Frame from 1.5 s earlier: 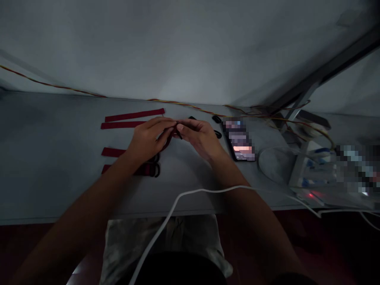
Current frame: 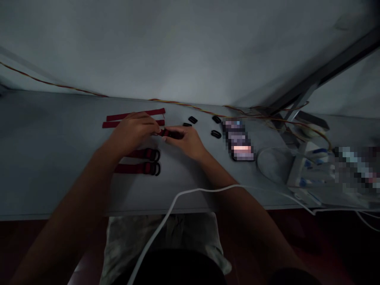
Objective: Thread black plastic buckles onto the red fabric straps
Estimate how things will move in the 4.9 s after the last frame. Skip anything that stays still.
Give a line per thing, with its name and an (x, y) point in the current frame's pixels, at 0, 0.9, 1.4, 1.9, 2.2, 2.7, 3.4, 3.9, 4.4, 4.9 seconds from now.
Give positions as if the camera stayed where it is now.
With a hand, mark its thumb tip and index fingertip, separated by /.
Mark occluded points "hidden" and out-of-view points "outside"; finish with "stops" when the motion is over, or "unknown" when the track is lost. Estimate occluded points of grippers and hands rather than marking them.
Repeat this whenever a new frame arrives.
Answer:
red fabric strap with black buckles: (163, 133) (118, 141) stops
red fabric strap: (114, 124) (114, 124) (112, 137) (134, 125) (166, 126) (170, 140) (177, 127) (179, 137) (174, 138) (174, 138)
black plastic D-ring buckle: (216, 134) (215, 133) (215, 132) (197, 126) (187, 125) (182, 139) (192, 126) (206, 139) hidden hidden
left hand: (156, 131)/(160, 135) (152, 131)/(162, 130) (160, 126)/(160, 123) (167, 114)/(170, 117) (182, 124)/(181, 125) (178, 136)/(177, 137) (175, 125)/(171, 126) (161, 127)/(155, 128) (165, 121)/(166, 122) (169, 127)/(171, 125)
right hand: (161, 138)/(161, 132) (193, 122)/(187, 120) (217, 131)/(212, 125) (194, 125)/(193, 124) (187, 123)/(183, 121) (182, 134)/(183, 137) (191, 126)/(193, 120) (212, 138)/(203, 139) (183, 132)/(180, 127) (184, 129)/(180, 124)

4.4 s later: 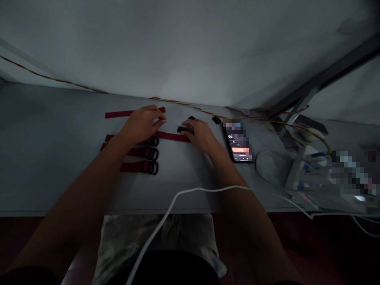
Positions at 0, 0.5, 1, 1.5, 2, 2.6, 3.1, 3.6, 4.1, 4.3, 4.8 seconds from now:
red fabric strap: (173, 137) (173, 137) (173, 137) (173, 137) (170, 137) (189, 131) (189, 131) (187, 134) (181, 135) (185, 133) (181, 130)
black plastic D-ring buckle: hidden hidden hidden hidden hidden hidden hidden hidden (189, 147) (182, 142) (177, 139)
black plastic slider buckle: (182, 129) (180, 124) (177, 128) (175, 128) (167, 112) (168, 114) (175, 122) (176, 124) (177, 131) stops
left hand: (165, 120)/(165, 121) (169, 126)/(171, 124) (168, 125)/(171, 125) (171, 130)/(175, 124) (169, 117)/(169, 111) (170, 112)/(169, 109) (177, 119)/(176, 117) (179, 123)/(177, 120) (181, 131)/(177, 125) (178, 130)/(175, 127) (181, 127)/(182, 126)
right hand: (182, 132)/(180, 126) (183, 128)/(179, 123) (175, 130)/(174, 127) (175, 132)/(173, 127) (168, 138)/(168, 134) (180, 119)/(182, 131) (182, 123)/(184, 133) (182, 119)/(178, 119) (194, 110)/(189, 115) (189, 113)/(190, 116) (179, 127)/(181, 130)

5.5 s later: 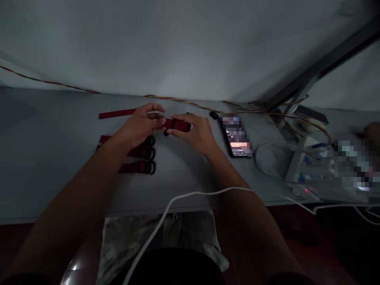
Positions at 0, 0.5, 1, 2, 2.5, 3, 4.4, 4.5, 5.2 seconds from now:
red fabric strap: (179, 125) (169, 128) (174, 127) (174, 120) (180, 129) (176, 122) (181, 115) (181, 117) (170, 117)
black plastic D-ring buckle: (167, 132) (176, 130) (183, 128) (183, 130) (183, 132) (175, 129) hidden hidden hidden
black plastic slider buckle: (172, 123) hidden hidden hidden hidden hidden (176, 115) stops
left hand: (166, 120)/(161, 112) (170, 132)/(171, 113) (170, 130)/(175, 122) unknown
right hand: (168, 131)/(169, 117) (174, 136)/(171, 116) (181, 128)/(182, 124) (180, 112)/(182, 114) (184, 114)/(196, 116) (185, 111)/(186, 116) (192, 103)/(191, 110) (188, 105)/(189, 109) (177, 114)/(178, 119)

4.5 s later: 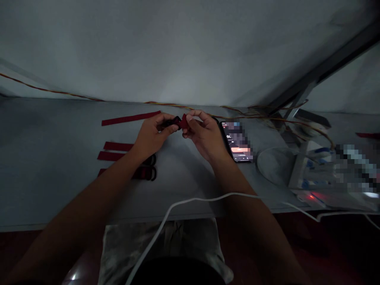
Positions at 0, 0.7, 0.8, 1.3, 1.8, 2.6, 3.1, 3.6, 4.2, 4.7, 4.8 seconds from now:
red fabric strap: (181, 123) (170, 124) (171, 124) (172, 123) (171, 120) (170, 126) (169, 140) (176, 119) (164, 136) (138, 129) (137, 129)
black plastic D-ring buckle: hidden hidden hidden hidden hidden hidden (176, 134) (182, 128) (178, 138) (154, 131) (151, 133)
black plastic slider buckle: (177, 122) (174, 122) (176, 121) (171, 121) (166, 120) hidden hidden (182, 116) (159, 124) (146, 129) (144, 130)
left hand: (181, 126)/(177, 122) (174, 125)/(173, 124) (177, 125)/(176, 121) (177, 125)/(179, 118) (180, 124)/(170, 112) (178, 129)/(174, 116) (171, 126)/(176, 125) (177, 127)/(176, 114) (166, 141)/(168, 129) (145, 131)/(149, 128) (141, 131)/(146, 129)
right hand: (187, 113)/(188, 117) (177, 122)/(178, 126) (178, 120)/(179, 125) (180, 117)/(181, 123) (179, 123)/(177, 121) (175, 121)/(176, 119) (175, 127)/(175, 122) (181, 122)/(183, 112) (175, 140)/(162, 130) (190, 125)/(181, 120) (191, 125)/(183, 121)

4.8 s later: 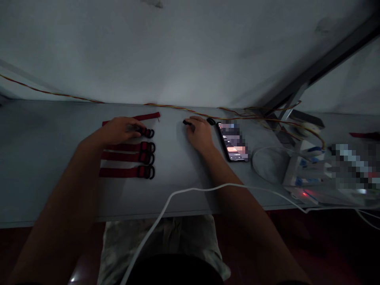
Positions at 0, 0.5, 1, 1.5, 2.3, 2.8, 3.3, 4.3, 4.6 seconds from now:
red fabric strap: (137, 130) (127, 140) stops
red fabric strap: (137, 118) (133, 118) (124, 123) (138, 118) (144, 131) (152, 129) (154, 132) (165, 143) (167, 144)
black plastic D-ring buckle: (150, 133) (146, 140) (146, 140) (146, 140) hidden hidden hidden hidden hidden
black plastic slider buckle: (144, 131) (138, 139) (138, 139) hidden hidden hidden hidden hidden hidden
black plastic slider buckle: (186, 122) (181, 129) (184, 131) stops
black plastic D-ring buckle: (211, 121) (211, 121) (211, 121) (203, 129) (190, 141) (174, 128) (169, 130) (191, 147) (191, 147)
left hand: (141, 132)/(145, 129) (143, 119)/(144, 116) (156, 118)/(154, 117) (149, 114)/(148, 119) (158, 130)/(153, 133) (159, 128)/(162, 130) (166, 129)/(166, 134) (155, 130)/(149, 132) (156, 130)/(155, 130)
right hand: (188, 125)/(181, 122) (182, 130)/(180, 132) (183, 135)/(182, 131) (193, 123)/(192, 122) (188, 142)/(189, 134) (174, 129)/(173, 129) (169, 134)/(171, 133) (196, 148)/(199, 149) (183, 132)/(183, 128)

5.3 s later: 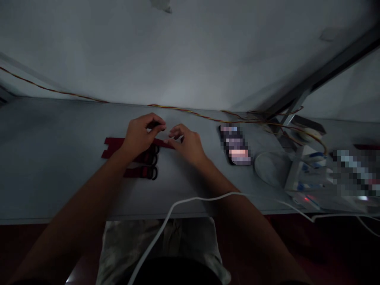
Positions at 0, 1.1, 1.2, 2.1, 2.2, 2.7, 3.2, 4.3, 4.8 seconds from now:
red fabric strap: (166, 144) (177, 135) (176, 135) (177, 140) (181, 143) (183, 141) (176, 137) (167, 127) (176, 133)
black plastic slider buckle: (154, 125) (161, 125) (165, 128) (170, 135) (171, 136) (172, 134) (172, 134) (193, 131) (184, 133)
left hand: (166, 126)/(165, 125) (165, 120)/(164, 119) (168, 124)/(167, 122) (172, 131)/(168, 131) (173, 134)/(171, 132) (177, 135)/(173, 131) (178, 134)/(174, 132) (146, 124)/(144, 126) (175, 140)/(180, 126)
right hand: (163, 141)/(167, 134) (172, 131)/(171, 136) (171, 132)/(171, 138) (174, 139)/(175, 137) (173, 140)/(177, 136) (172, 133)/(176, 133) (174, 134)/(175, 135) (184, 136)/(183, 128) (188, 135)/(184, 132)

